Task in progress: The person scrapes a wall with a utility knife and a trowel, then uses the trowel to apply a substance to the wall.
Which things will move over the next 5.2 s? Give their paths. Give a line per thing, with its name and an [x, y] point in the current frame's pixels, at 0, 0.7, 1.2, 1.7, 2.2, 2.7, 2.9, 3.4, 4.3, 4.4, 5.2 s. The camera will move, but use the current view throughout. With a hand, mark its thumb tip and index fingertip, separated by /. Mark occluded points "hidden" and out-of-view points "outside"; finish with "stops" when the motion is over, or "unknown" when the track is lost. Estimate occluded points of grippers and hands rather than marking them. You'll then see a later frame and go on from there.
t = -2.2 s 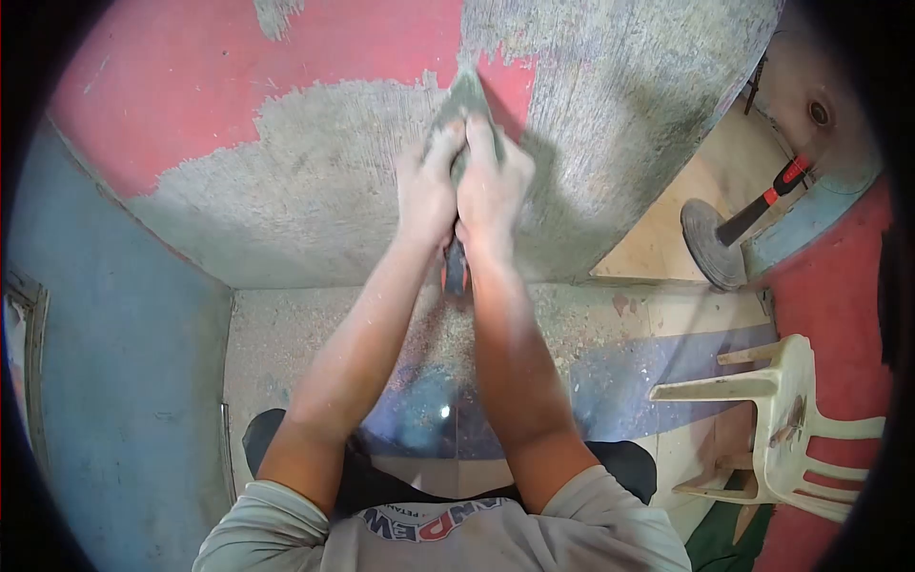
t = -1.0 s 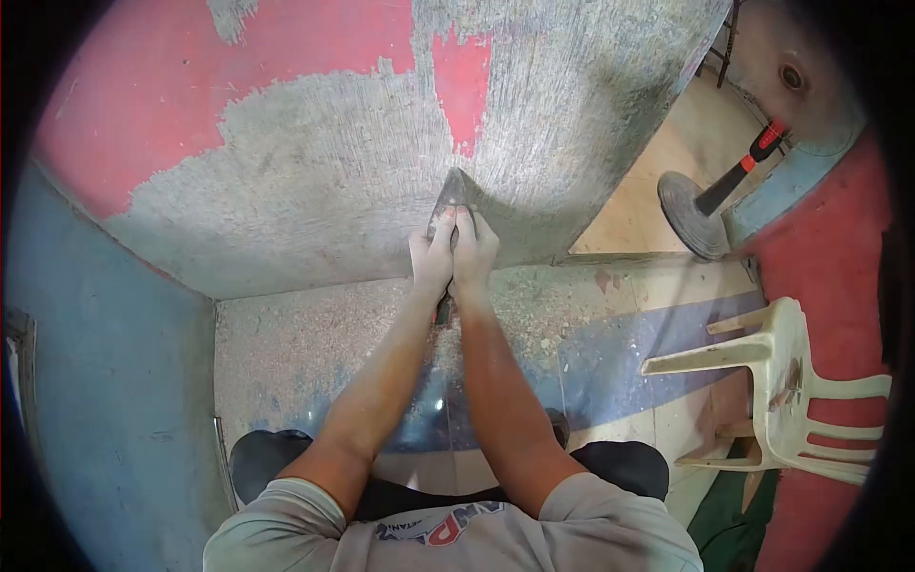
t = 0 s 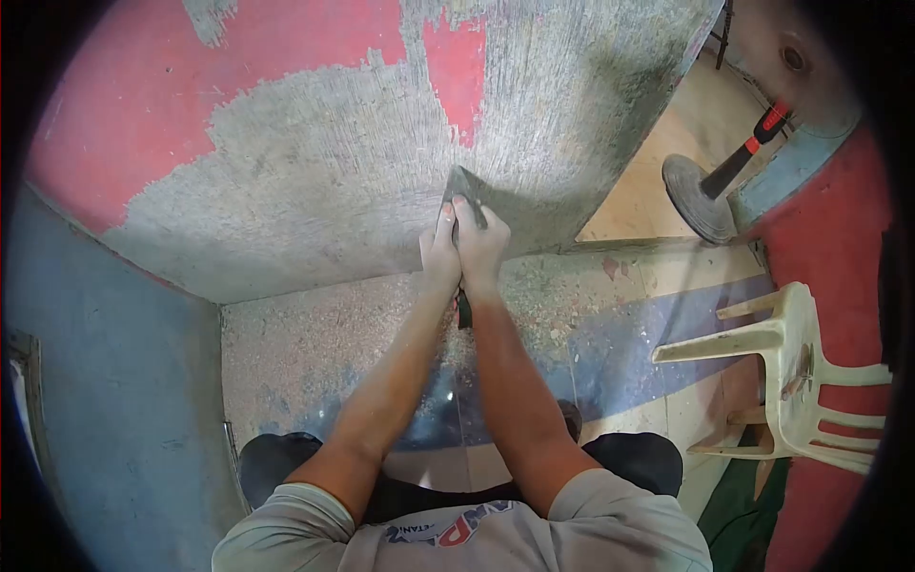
pointed metal trowel with red and black handle: [459, 189] [450, 142] [457, 158] [457, 174] [460, 171] [462, 159] [459, 138] [463, 158] [467, 169] [467, 184] [470, 180]
left hand: [444, 202]/[465, 206] [435, 168]/[460, 177] [445, 181]/[467, 186] [440, 188]/[464, 194] [443, 190]/[468, 199] [448, 175]/[468, 185] [445, 167]/[467, 178] [445, 176]/[470, 188] [452, 189]/[472, 201] [452, 201]/[474, 208] [456, 192]/[473, 205]
right hand: [459, 196]/[464, 203] [453, 155]/[456, 167] [461, 171]/[461, 172] [459, 181]/[463, 187] [465, 183]/[465, 187] [464, 166]/[464, 171] [462, 157]/[461, 161] [464, 166]/[466, 171] [467, 179]/[470, 186] [469, 192]/[467, 198] [471, 191]/[471, 197]

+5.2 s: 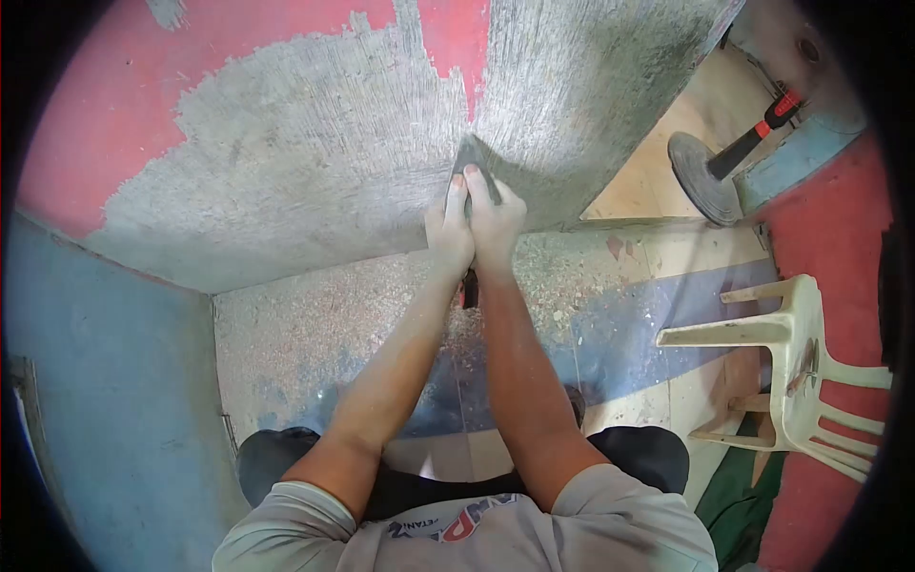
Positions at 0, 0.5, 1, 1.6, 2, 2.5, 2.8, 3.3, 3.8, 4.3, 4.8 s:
pointed metal trowel with red and black handle: [470, 157] [472, 129] [465, 91] [471, 140] [467, 134] [479, 143] [476, 108] [478, 140] [477, 147] [477, 122] [473, 79]
left hand: [455, 171]/[474, 184] [459, 147]/[479, 155] [443, 119]/[478, 133] [450, 158]/[476, 164] [446, 154]/[471, 162] [460, 157]/[481, 166] [459, 135]/[485, 142] [468, 159]/[483, 162] [455, 160]/[480, 173] [458, 139]/[484, 153] [461, 120]/[483, 136]
right hand: [471, 169]/[472, 176] [476, 137]/[474, 144] [470, 108]/[463, 126] [475, 148]/[475, 157] [472, 147]/[470, 162] [483, 155]/[480, 162] [481, 122]/[481, 132] [483, 150]/[485, 158] [480, 158]/[477, 165] [479, 130]/[482, 138] [481, 97]/[478, 114]

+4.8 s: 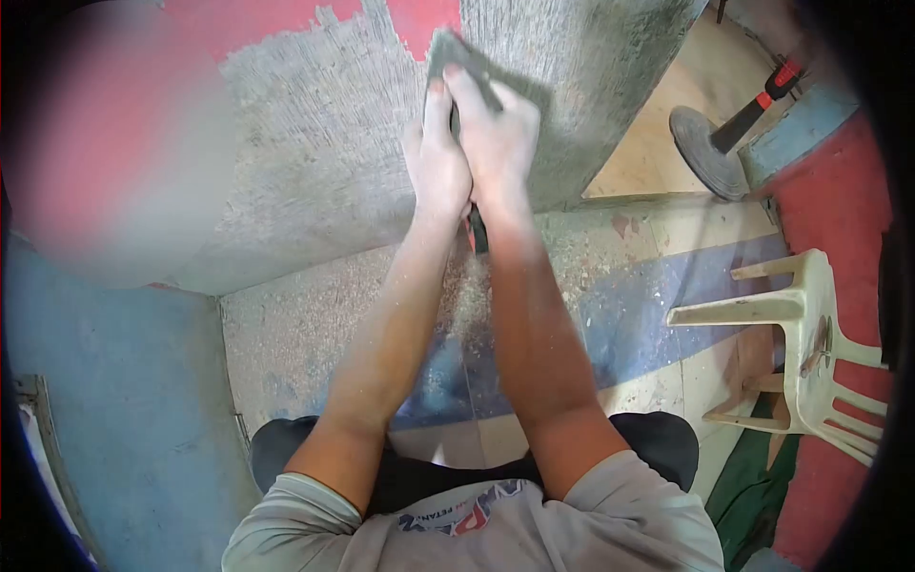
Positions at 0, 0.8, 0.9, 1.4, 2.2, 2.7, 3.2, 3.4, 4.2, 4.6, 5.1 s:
pointed metal trowel with red and black handle: [449, 59] [468, 79] [463, 62] [467, 77] [472, 95] [472, 116] [464, 95] [457, 61] [437, 74] [427, 80] [419, 93]
left hand: [440, 101]/[467, 116] [457, 106]/[482, 111] [447, 94]/[478, 104] [454, 106]/[476, 111] [458, 120]/[480, 127] [457, 132]/[480, 140] [451, 117]/[471, 126] [444, 88]/[468, 105] [417, 102]/[408, 74] [412, 93]/[421, 97] [411, 108]/[413, 98]
right hand: [456, 75]/[458, 94] [473, 90]/[479, 111] [474, 84]/[477, 105] [472, 90]/[469, 104] [481, 103]/[478, 121] [478, 120]/[476, 136] [473, 103]/[470, 124] [465, 70]/[465, 91] [438, 90]/[434, 69] [430, 96]/[420, 79] [429, 106]/[422, 90]

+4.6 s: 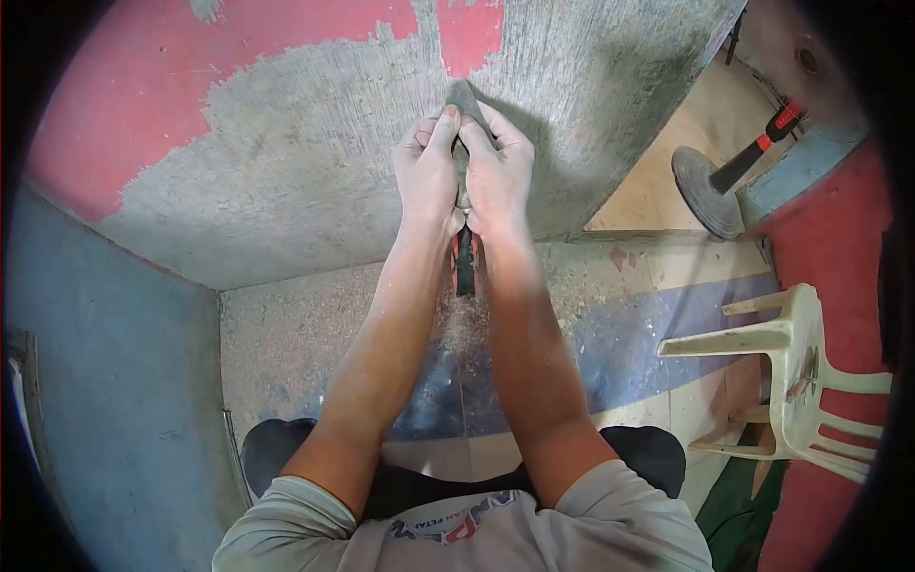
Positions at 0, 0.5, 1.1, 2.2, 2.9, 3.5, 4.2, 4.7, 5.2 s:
pointed metal trowel with red and black handle: [465, 106] [455, 116] [463, 135] [467, 106] [480, 73] [474, 123] [481, 88] [482, 113] [489, 116]
left hand: [449, 116]/[456, 121] [446, 129]/[448, 121] [450, 141]/[453, 132] [457, 117]/[457, 110] [470, 85]/[470, 77] [467, 132]/[468, 124] [476, 103]/[476, 94] [477, 125]/[476, 115] [484, 127]/[484, 121]
right hand: [467, 120]/[458, 104] [463, 129]/[457, 114] [470, 147]/[464, 131] [476, 115]/[471, 102] [489, 87]/[481, 72] [483, 132]/[479, 118] [493, 102]/[486, 89] [492, 122]/[489, 107] [500, 126]/[495, 114]

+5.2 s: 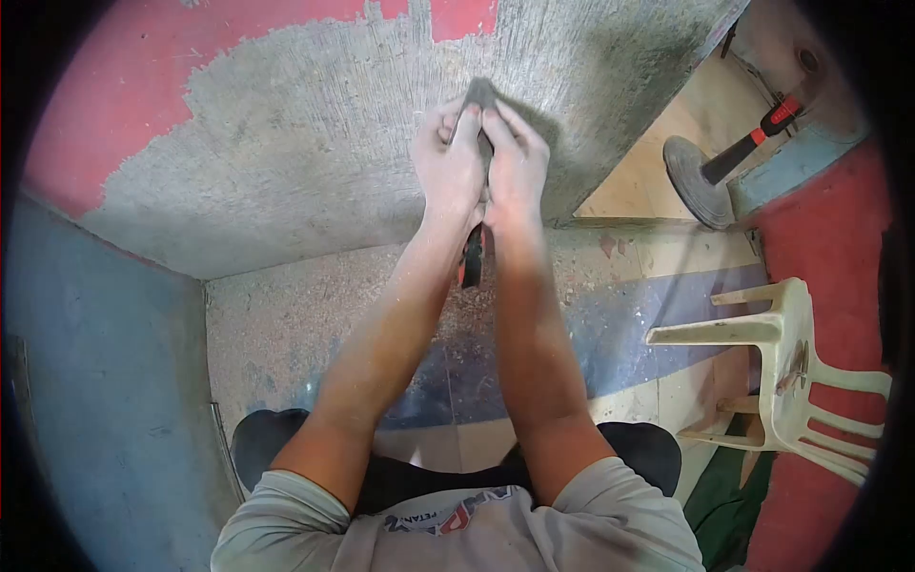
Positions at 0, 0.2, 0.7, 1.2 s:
pointed metal trowel with red and black handle: [480, 99] [485, 56] [456, 82] [436, 92]
left hand: [475, 110]/[475, 104] [475, 72]/[478, 67] [466, 114]/[450, 87] [432, 125]/[418, 90]
right hand: [491, 109]/[486, 97] [495, 74]/[485, 62] [471, 79]/[463, 72] [451, 95]/[444, 83]

